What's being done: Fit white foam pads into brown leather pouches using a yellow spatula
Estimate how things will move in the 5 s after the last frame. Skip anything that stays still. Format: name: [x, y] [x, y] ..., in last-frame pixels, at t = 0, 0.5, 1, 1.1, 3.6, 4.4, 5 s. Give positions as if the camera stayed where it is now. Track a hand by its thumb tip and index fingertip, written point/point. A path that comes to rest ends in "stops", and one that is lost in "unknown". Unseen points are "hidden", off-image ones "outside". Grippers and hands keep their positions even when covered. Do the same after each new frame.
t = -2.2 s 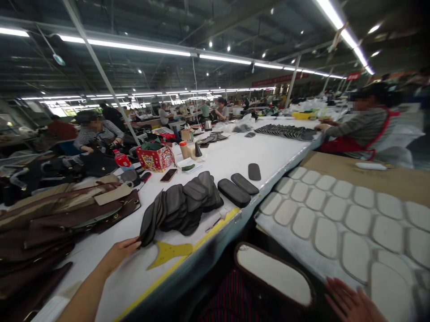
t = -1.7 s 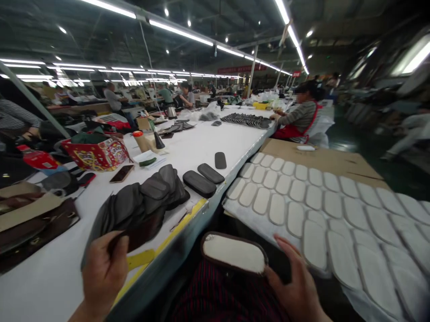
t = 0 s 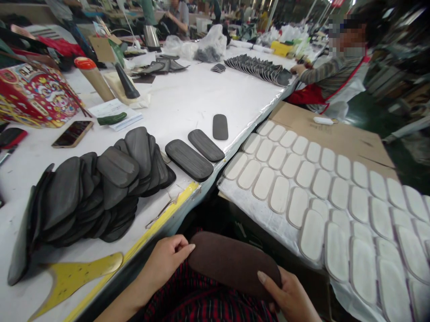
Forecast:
brown oval leather piece: [233, 264] [233, 264] [233, 267] [234, 266] [231, 261] [239, 265] [215, 247]
left hand: [194, 244]/[187, 256] [194, 246]/[187, 257] [194, 249]/[187, 259] [194, 250]/[188, 259] [200, 249]/[186, 246] [228, 271]/[246, 248] [233, 269]/[250, 241]
right hand: [257, 271]/[253, 274] [256, 269]/[258, 282] [257, 273]/[259, 282] [258, 273]/[260, 283] [275, 274]/[280, 289] [267, 285]/[275, 298] [245, 283]/[247, 291]

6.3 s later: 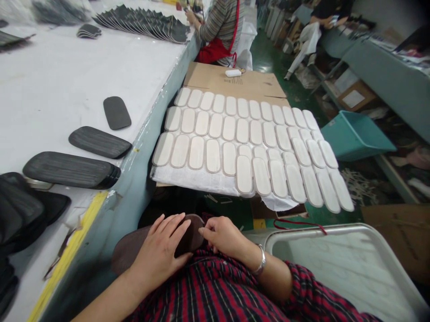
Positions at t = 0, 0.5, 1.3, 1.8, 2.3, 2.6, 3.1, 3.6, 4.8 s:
brown oval leather piece: [165, 241] [161, 245] [158, 243] [157, 245] [151, 247] [151, 247] [147, 250] stops
left hand: [185, 250]/[190, 224] [179, 255]/[189, 224] [180, 253]/[188, 226] [121, 243]/[117, 230] [117, 254]/[107, 265] [118, 255]/[101, 273] [116, 258]/[111, 270] [111, 260]/[98, 282] [111, 263]/[103, 280]
right hand: [202, 231]/[206, 241] [199, 234]/[207, 243] [195, 222]/[195, 216] [189, 230]/[192, 209] [167, 277]/[164, 222] [169, 274]/[165, 223] [168, 276]/[165, 223] [157, 276]/[153, 225] [163, 267]/[155, 227]

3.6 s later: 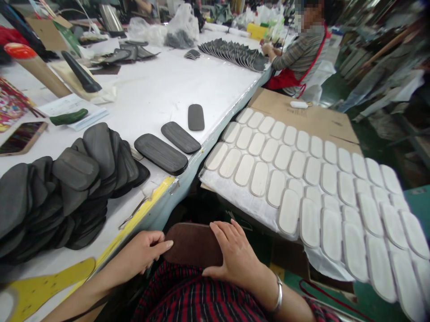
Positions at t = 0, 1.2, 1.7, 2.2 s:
left hand: [173, 240]/[158, 253] [172, 242]/[161, 253] [171, 242]/[162, 244] [172, 259]/[174, 228]
right hand: [204, 278]/[209, 225] [206, 270]/[209, 228] [185, 269]/[188, 234] [184, 266]/[185, 234]

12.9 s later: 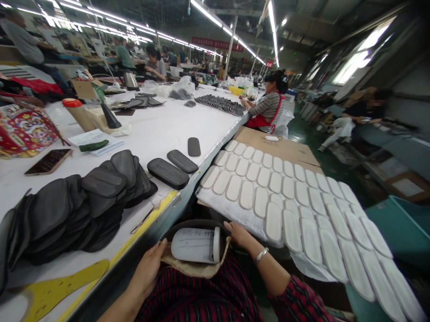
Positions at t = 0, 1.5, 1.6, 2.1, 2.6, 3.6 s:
oval plastic template with metal hinge: [195, 245] [204, 246] [204, 246] [206, 246] [206, 245] [203, 242]
left hand: [170, 239]/[174, 241] [180, 236]/[185, 239] [181, 239]/[184, 240] [182, 244]/[180, 232] [188, 226]/[186, 225] unknown

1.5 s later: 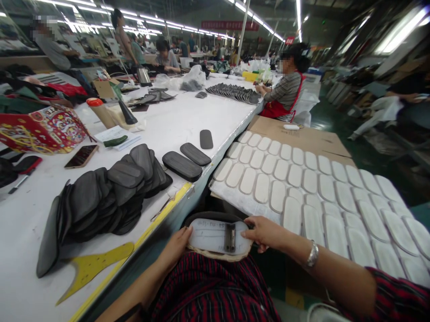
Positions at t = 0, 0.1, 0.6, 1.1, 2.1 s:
left hand: [194, 226]/[199, 229] [196, 229]/[199, 230] [197, 233]/[195, 223] [202, 217]/[200, 216] unknown
right hand: [244, 234]/[241, 227] [244, 235]/[242, 227] [249, 236]/[245, 225] [242, 222]/[243, 230] [251, 230]/[253, 235]

